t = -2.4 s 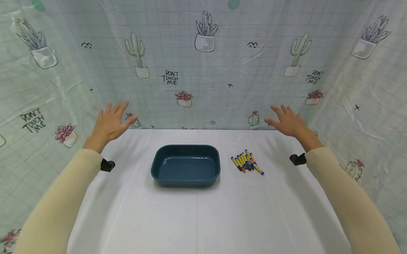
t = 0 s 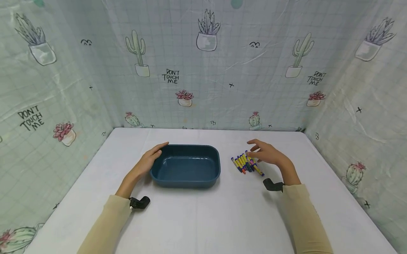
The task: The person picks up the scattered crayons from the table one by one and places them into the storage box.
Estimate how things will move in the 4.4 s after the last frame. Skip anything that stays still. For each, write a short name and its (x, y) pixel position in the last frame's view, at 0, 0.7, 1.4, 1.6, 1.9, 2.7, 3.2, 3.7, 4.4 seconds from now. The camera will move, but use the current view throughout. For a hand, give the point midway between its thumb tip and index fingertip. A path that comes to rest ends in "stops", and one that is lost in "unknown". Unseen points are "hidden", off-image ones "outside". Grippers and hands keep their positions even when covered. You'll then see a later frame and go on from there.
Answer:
pink crayon with yellow wrapper: (258, 169) (258, 169) (259, 169) (259, 169) (259, 169) (256, 165) (255, 163) (252, 162) (249, 159)
right hand: (246, 150) (248, 156) (253, 166) (253, 167) (253, 166) (251, 162) (251, 160) (248, 159) (245, 158)

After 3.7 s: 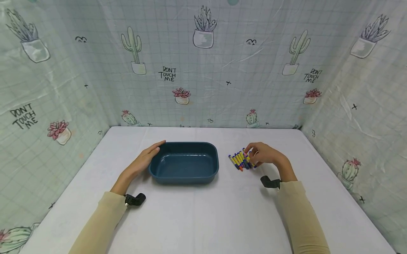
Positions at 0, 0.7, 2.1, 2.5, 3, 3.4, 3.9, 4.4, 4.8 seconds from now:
pink crayon with yellow wrapper: (250, 160) (247, 157) (219, 145) (206, 144) (196, 150) (186, 155) (177, 161) (174, 167) (173, 168)
right hand: (246, 158) (242, 156) (215, 144) (202, 144) (192, 149) (181, 155) (172, 161) (170, 166) (170, 167)

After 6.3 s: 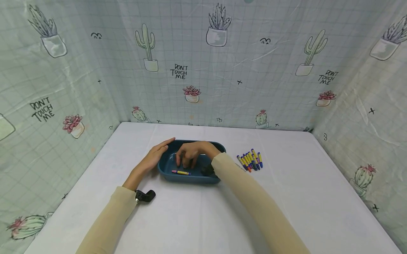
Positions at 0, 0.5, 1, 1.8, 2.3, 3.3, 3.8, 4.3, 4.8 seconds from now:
right hand: (180, 166) (185, 159) (198, 150) (229, 147) (247, 149) (259, 150) (259, 154) stops

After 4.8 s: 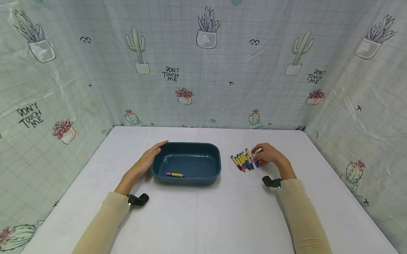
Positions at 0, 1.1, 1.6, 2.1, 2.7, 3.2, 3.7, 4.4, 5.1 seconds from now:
blue crayon with yellow wrapper: (255, 159) (256, 158) (256, 157) (254, 155) (250, 151) (247, 151) (243, 150) (237, 146) (230, 143)
right hand: (251, 156) (253, 153) (252, 151) (250, 151) (248, 148) (245, 148) (240, 147) (234, 144) (224, 140)

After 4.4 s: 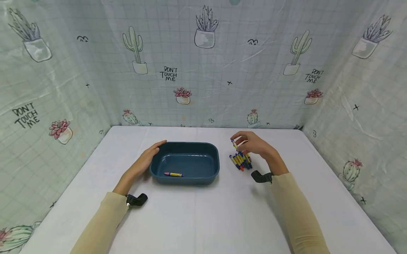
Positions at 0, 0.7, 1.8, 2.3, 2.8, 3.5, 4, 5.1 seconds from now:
blue crayon with yellow wrapper: (235, 146) (228, 143) (210, 140) (200, 141) (191, 145) (178, 159) (177, 166) (174, 169)
right hand: (233, 144) (223, 140) (203, 138) (194, 140) (185, 144) (171, 158) (170, 165) (168, 169)

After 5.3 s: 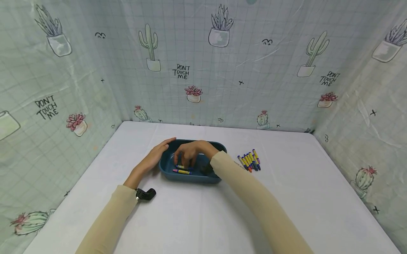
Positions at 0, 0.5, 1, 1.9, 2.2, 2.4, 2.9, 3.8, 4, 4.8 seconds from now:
right hand: (178, 167) (179, 167) (180, 160) (209, 149) (224, 150) (234, 149) (253, 150) (256, 151) stops

